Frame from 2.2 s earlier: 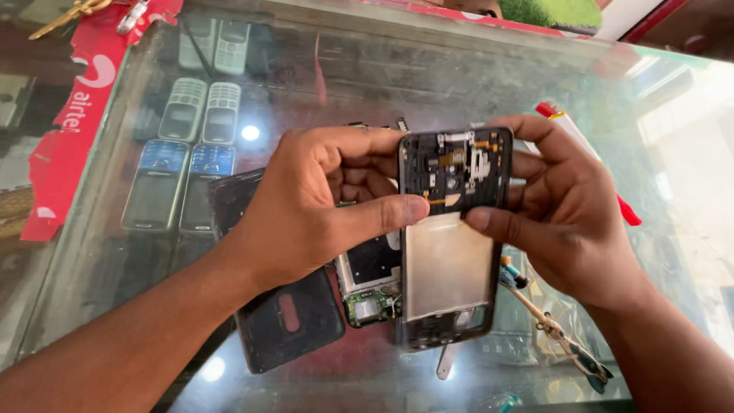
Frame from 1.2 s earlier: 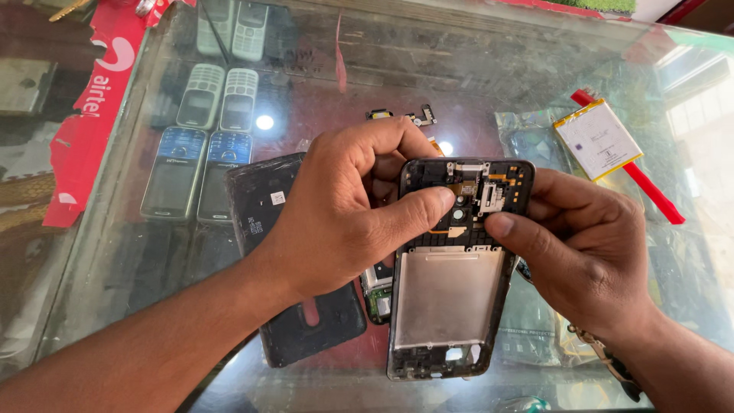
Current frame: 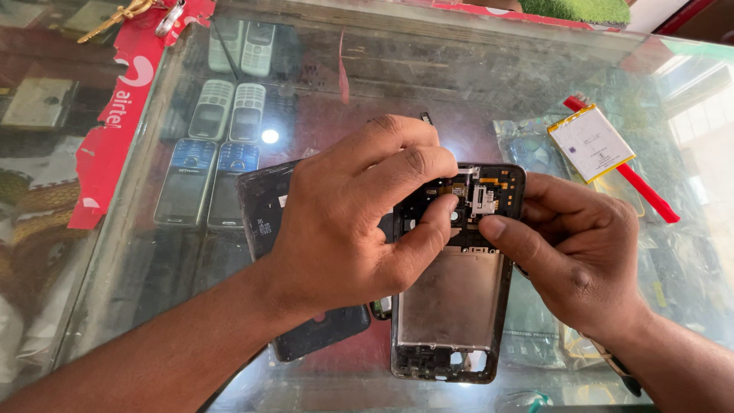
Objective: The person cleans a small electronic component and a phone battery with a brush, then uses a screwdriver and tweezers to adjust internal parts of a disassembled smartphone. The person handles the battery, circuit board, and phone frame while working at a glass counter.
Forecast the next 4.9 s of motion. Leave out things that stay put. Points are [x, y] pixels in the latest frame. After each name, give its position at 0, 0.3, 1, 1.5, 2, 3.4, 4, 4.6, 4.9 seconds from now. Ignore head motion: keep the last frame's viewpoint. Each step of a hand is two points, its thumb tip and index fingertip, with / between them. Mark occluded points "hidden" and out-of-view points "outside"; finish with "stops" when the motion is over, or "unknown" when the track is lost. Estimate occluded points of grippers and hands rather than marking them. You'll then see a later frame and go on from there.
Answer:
black phone frame with silver plate: [453, 272] [450, 273] [457, 272] [454, 270] [453, 278] [463, 271] [465, 273] [467, 274] [471, 283]
left hand: [447, 199]/[444, 175] [442, 195]/[442, 179] [452, 198]/[445, 189] [452, 196]/[448, 184] [441, 199]/[449, 188] [421, 204]/[427, 176] [438, 193]/[434, 178] [461, 186]/[472, 175] [438, 193]/[462, 179]
right hand: [494, 224]/[483, 189] [491, 227]/[484, 191] [495, 223]/[492, 189] [497, 222]/[495, 188] [494, 235]/[498, 193] [515, 224]/[505, 191] [513, 224]/[495, 183] [518, 220]/[497, 177] [517, 218]/[495, 179]

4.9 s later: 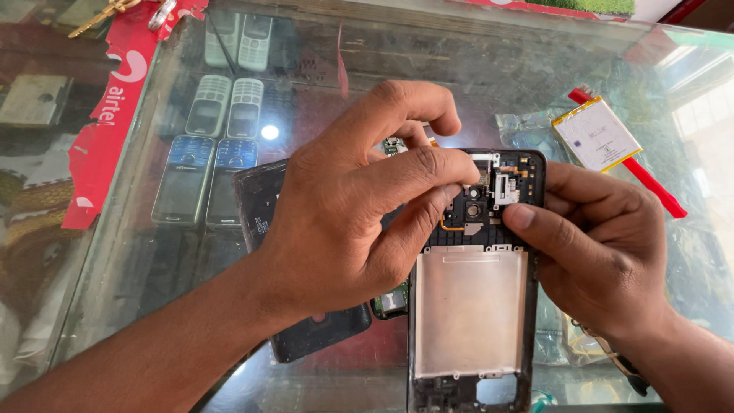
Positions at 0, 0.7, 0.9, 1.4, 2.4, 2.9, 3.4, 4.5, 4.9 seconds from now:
black phone frame with silver plate: [474, 281] [478, 287] [477, 287] [469, 287] [462, 284] [472, 280] [468, 282] [470, 301] [473, 312]
left hand: [440, 188]/[465, 174] [436, 187]/[446, 181] [443, 186]/[458, 181] [444, 211]/[442, 178] [452, 188]/[436, 188] [454, 196]/[453, 185] [478, 225]/[489, 179] [481, 247]/[486, 208] [500, 261]/[499, 217]
right hand: [521, 213]/[498, 173] [513, 208]/[486, 179] [509, 211]/[482, 182] [505, 216]/[483, 180] [528, 208]/[485, 177] [551, 222]/[508, 188] [542, 241]/[512, 191] [552, 339]/[499, 239] [561, 348]/[490, 250]

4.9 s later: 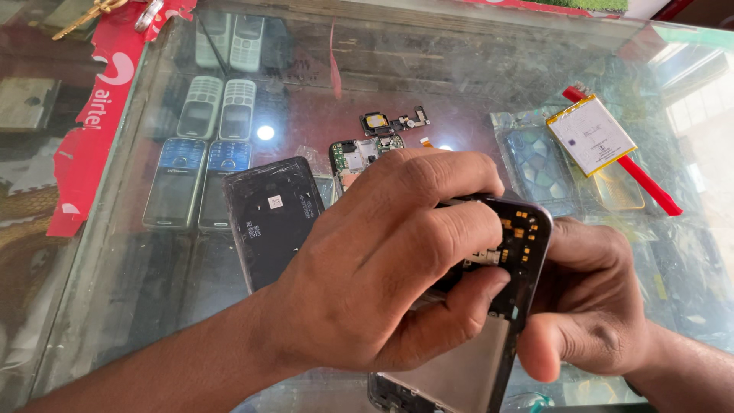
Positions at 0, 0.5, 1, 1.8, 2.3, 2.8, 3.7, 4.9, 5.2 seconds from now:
black phone frame with silver plate: [464, 321] [495, 321] [528, 299] [522, 298] [531, 295] [538, 291] [548, 295] [525, 267] [524, 269]
left hand: [492, 271]/[488, 229] [493, 266]/[512, 245] [480, 247]/[514, 212] [469, 238]/[502, 217] [469, 233]/[508, 201] [470, 229]/[462, 199] [498, 254]/[488, 229] [434, 199]/[462, 154] [436, 203]/[464, 154]
right hand: [555, 357]/[483, 254] [600, 312]/[485, 274] [625, 261]/[459, 290] [596, 255]/[464, 277] [582, 251]/[476, 270] [581, 255]/[468, 265] [609, 235]/[468, 248] [651, 199]/[457, 213] [634, 197]/[456, 209]

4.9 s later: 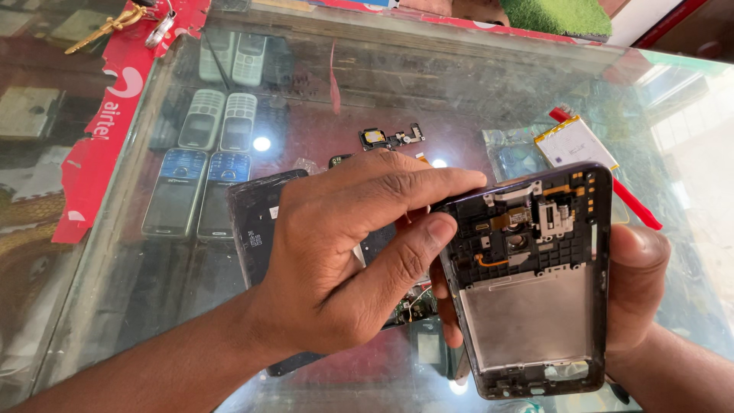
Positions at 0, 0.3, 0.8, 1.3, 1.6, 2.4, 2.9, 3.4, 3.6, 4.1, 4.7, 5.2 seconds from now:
black phone frame with silver plate: [525, 283] [524, 286] [483, 291] [431, 273] outside outside outside stops
black phone back cover: [259, 252] [259, 252] [259, 252] [259, 252] [259, 252] [259, 252] [239, 320] [258, 323] [262, 315] [267, 300] stops
phone body with green circuit boards: [378, 243] [378, 243] [378, 243] [378, 243] [373, 244] [379, 181] stops
silver curved tweezers: [474, 371] [474, 371] [474, 371] [474, 371] [474, 371] [474, 371] [474, 371] [474, 371] [502, 366] [500, 332] stops
left hand: [442, 219]/[468, 178] [444, 223]/[470, 178] [407, 150]/[432, 140] [370, 128]/[396, 133] [202, 359]/[243, 329] [334, 388]/[355, 365] [282, 380]/[273, 371] outside/[326, 363] [344, 412]/[323, 367] [329, 389]/[317, 352] [324, 397]/[305, 359] [324, 393]/[305, 358]
right hand: [640, 223]/[459, 231] [625, 220]/[458, 227] [594, 176]/[526, 197] outside/[475, 379] [416, 406]/[411, 345] outside outside outside/[479, 403] outside/[479, 386] outside/[491, 373] [581, 356]/[591, 339] [633, 244]/[669, 212]

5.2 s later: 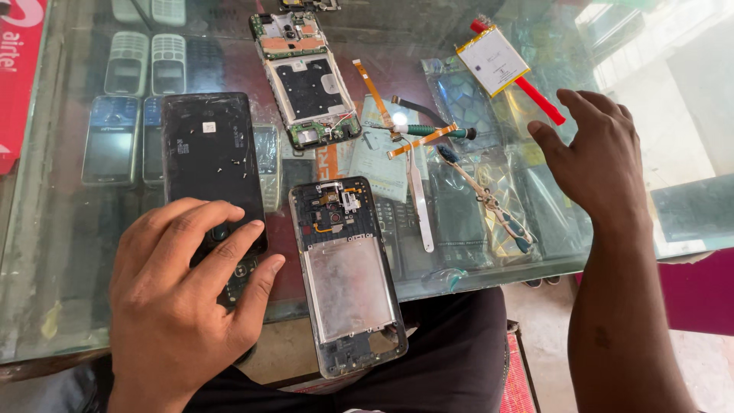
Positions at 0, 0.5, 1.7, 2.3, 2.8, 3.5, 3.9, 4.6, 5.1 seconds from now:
black phone frame with silver plate: [346, 274] [346, 274] [346, 274] [346, 274] [357, 284] [357, 268] [354, 269] [356, 264] [360, 266]
green-handled screwdriver: [430, 131] [430, 131] [487, 90] [489, 72] [407, 106] [403, 108] [416, 110] [422, 115] [390, 110]
left hand: [270, 257]/[249, 229] [273, 261]/[249, 231] [271, 260]/[245, 236] [269, 229]/[263, 216] [303, 172]/[313, 179] [289, 173]/[302, 179] [288, 176]/[292, 183] [292, 175]/[278, 185] [298, 174]/[303, 179]
right hand: [536, 127]/[562, 94] [550, 116]/[566, 95] [506, 95]/[508, 74] [543, 67]/[529, 52] [431, 91]/[429, 50] [415, 104]/[415, 96] [433, 108]/[429, 97] [438, 125]/[454, 70] [408, 128]/[425, 67]

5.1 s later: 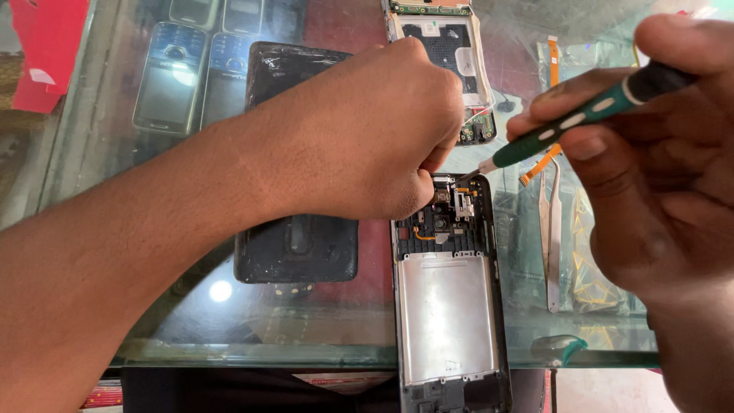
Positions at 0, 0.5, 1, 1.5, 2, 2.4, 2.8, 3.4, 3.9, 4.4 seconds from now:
green-handled screwdriver: [573, 118] [566, 137] [563, 136] [575, 125] [576, 128] [586, 132] [574, 126] [580, 144] [619, 115] [635, 95]
left hand: [399, 170]/[404, 178] [398, 169]/[407, 175] [398, 169]/[405, 178] [395, 169]/[403, 181] [407, 176]/[418, 178] [413, 180]/[418, 180] [409, 176]/[420, 177] [404, 172]/[415, 178] [406, 172]/[415, 180] [441, 182]/[447, 168]
right hand: [588, 149]/[650, 65] [552, 160]/[625, 71] [516, 165]/[628, 28] [539, 150]/[639, 28] [552, 138]/[639, 37] [552, 158]/[648, 44] [541, 154]/[647, 26] [520, 174]/[650, 20] [594, 135]/outside [632, 106]/[651, 69]

